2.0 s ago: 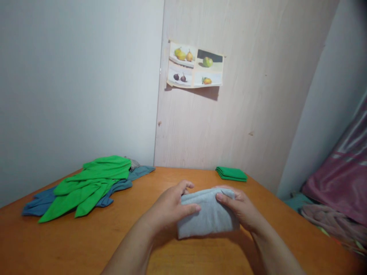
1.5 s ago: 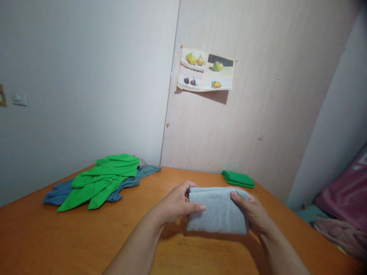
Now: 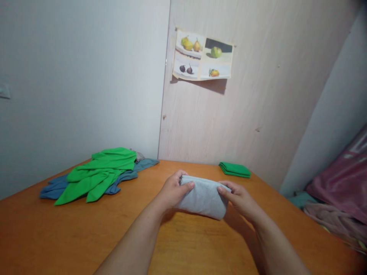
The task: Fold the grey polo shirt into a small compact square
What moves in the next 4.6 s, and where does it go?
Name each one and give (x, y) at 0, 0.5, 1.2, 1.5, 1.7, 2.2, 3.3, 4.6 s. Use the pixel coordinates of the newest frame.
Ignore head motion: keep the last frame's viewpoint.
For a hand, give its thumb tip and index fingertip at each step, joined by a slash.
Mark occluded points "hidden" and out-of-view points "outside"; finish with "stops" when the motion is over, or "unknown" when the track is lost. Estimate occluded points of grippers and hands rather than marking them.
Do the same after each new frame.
folded grey polo shirt: (202, 197) (203, 188) (208, 215) (204, 215) stops
left hand: (194, 185)/(189, 181) (192, 187)/(190, 182) (191, 220)/(192, 216) (187, 198)/(187, 203) (188, 199)/(191, 199) (186, 209)/(190, 204) unknown
right hand: (220, 189)/(215, 188) (220, 188)/(216, 182) (237, 234)/(228, 224) (234, 206)/(231, 207) (215, 193)/(211, 188) (205, 207)/(210, 197) (186, 206)/(189, 194) (184, 210)/(189, 195)

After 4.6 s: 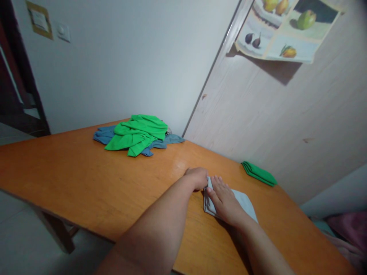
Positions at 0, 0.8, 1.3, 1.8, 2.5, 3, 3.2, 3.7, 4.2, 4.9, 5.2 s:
left hand: (208, 182)/(206, 182) (206, 183)/(206, 183) (205, 183)/(206, 183) (205, 182)/(206, 183) (229, 182)/(226, 183) (228, 196)/(221, 183) (227, 197)/(221, 183) (227, 198)/(220, 184) (228, 197)/(224, 183) (233, 206)/(224, 188) (233, 206)/(224, 188)
right hand: (208, 190)/(212, 179) (207, 191)/(211, 179) (207, 191)/(210, 180) (206, 191)/(210, 180) (236, 181)/(232, 178) (226, 187)/(225, 183) (225, 187)/(225, 184) (225, 188)/(224, 183) (244, 183)/(237, 181) (232, 189)/(230, 185) (238, 187)/(235, 182)

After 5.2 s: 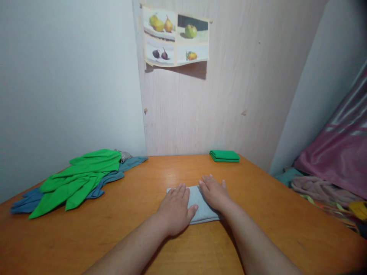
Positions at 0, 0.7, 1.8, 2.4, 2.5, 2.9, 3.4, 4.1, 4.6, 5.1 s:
left hand: (197, 207)/(190, 191) (197, 207)/(191, 191) (174, 183)/(176, 180) (167, 179)/(172, 178) (168, 179)/(172, 179) (167, 181)/(171, 185) (170, 182)/(173, 187) (180, 195)/(181, 190) (185, 218)/(183, 201) (183, 213)/(183, 201)
right hand: (200, 183)/(201, 179) (195, 191)/(195, 185) (188, 196)/(190, 184) (184, 202)/(186, 188) (180, 202)/(180, 188) (174, 209)/(174, 193) (173, 212)/(173, 194) (195, 191)/(198, 182) (197, 199)/(200, 188) (211, 190)/(209, 184)

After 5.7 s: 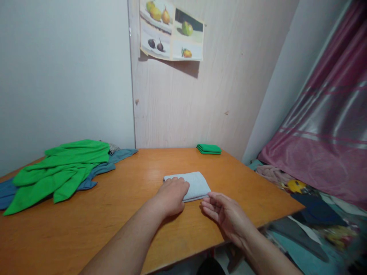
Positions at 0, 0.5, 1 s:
left hand: (180, 201)/(185, 197) (180, 196)/(185, 194) (179, 192)/(183, 191)
right hand: (212, 194)/(211, 196) (198, 200)/(196, 202) (186, 187)/(186, 185)

